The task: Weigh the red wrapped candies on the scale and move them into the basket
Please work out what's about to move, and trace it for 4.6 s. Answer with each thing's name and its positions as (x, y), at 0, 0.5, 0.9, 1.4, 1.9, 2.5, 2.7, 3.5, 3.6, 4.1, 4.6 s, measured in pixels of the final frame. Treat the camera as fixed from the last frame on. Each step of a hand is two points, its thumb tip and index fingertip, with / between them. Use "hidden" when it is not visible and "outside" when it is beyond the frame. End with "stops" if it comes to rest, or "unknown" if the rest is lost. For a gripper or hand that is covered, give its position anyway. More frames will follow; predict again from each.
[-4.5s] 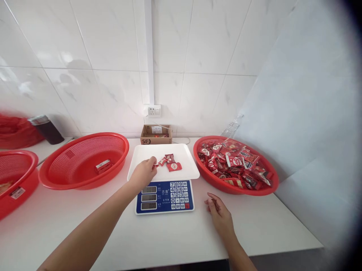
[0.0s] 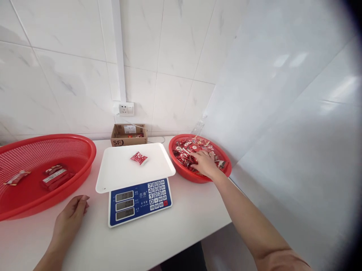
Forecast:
dark red wrapped candy: hidden (187, 153) (141, 176) stops
red candy with white logo: hidden hidden hidden (189, 160) (147, 164) stops
small orange-red candy: hidden hidden hidden hidden hidden hidden hidden (165, 156) (155, 157) (134, 168) (134, 168)
small orange-red candy: hidden hidden hidden hidden hidden hidden hidden hidden (162, 162) (159, 164) (154, 173)
right hand: (192, 165)/(189, 159) (187, 153)/(183, 153) (191, 167)/(186, 166) (190, 154)/(188, 153) (174, 155)/(170, 150) (196, 163)/(193, 162) (196, 165)/(194, 164) (169, 156)/(169, 155) (158, 156)/(158, 156) (156, 157)/(155, 154) (184, 166)/(182, 159)

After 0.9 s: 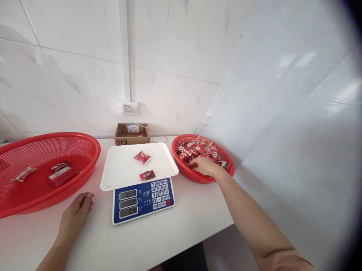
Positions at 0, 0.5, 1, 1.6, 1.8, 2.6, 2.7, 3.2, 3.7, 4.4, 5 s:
red candy with white logo: hidden (192, 160) (150, 163) stops
small orange-red candy: hidden hidden hidden hidden hidden (169, 156) (158, 156) (137, 166) stops
small orange-red candy: hidden hidden hidden hidden hidden hidden (165, 161) (162, 164) (158, 172) stops
right hand: (194, 167)/(189, 166) (193, 154)/(191, 153) (177, 155)/(173, 150) (199, 163)/(196, 162) (199, 165)/(196, 164) (172, 155)/(172, 155) (162, 156)/(161, 155) (160, 156)/(158, 153) (188, 165)/(186, 159) (194, 165)/(192, 166) (199, 159)/(198, 154)

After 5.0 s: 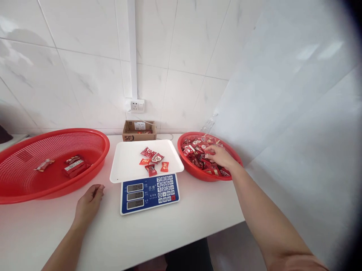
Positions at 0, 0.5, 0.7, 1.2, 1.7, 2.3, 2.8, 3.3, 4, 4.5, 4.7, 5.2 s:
dark red patterned candy: (209, 152) (172, 157) (158, 160) stops
left hand: (103, 186)/(104, 189) (103, 187)/(103, 190) (103, 186)/(103, 190) (103, 186)/(104, 190) (104, 186)/(104, 191) (104, 187)/(104, 190) (103, 186)/(103, 191) (103, 187)/(103, 191) (104, 186)/(104, 190) (123, 187)/(123, 186) (150, 177)/(152, 171) (153, 168)/(155, 168)
right hand: (206, 156)/(204, 152) (176, 154)/(176, 151) (172, 156)/(171, 151) (192, 187)/(191, 186) (186, 191)/(184, 189) stops

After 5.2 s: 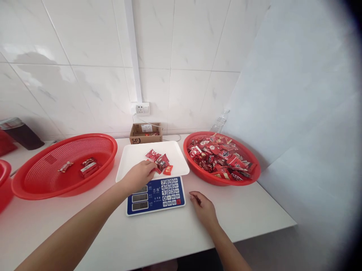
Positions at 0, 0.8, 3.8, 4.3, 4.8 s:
dark red wrapped candy: (157, 169) (164, 213) hidden hidden hidden
left hand: (155, 171)/(158, 171) (166, 212)/(162, 207) unknown
right hand: (192, 196)/(189, 195) (164, 219)/(160, 207) (222, 140)/(221, 137) unknown

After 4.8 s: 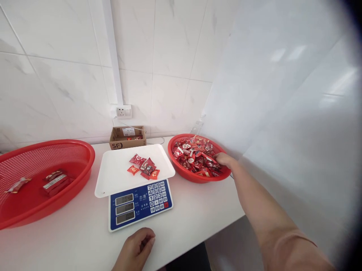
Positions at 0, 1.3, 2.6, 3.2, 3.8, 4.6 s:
red candy with white logo: hidden hidden hidden hidden (150, 159) (156, 163)
dark red wrapped candy: hidden (211, 144) (142, 166) (134, 170) stops

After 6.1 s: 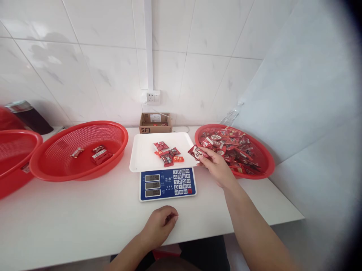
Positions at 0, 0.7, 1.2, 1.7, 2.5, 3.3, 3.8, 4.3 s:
red candy with white logo: (197, 153) (190, 153) (174, 149) (171, 151) (171, 151) (171, 151) (171, 151) hidden
small orange-red candy: (178, 159) (178, 159) (178, 159) (178, 157) (195, 156) (188, 158) hidden hidden
right hand: (199, 155)/(196, 147) (190, 155)/(185, 147) (177, 149)/(170, 142) (180, 160)/(177, 155) (194, 159)/(189, 154) (190, 160)/(182, 156) (171, 150)/(167, 148) (154, 150)/(158, 146)

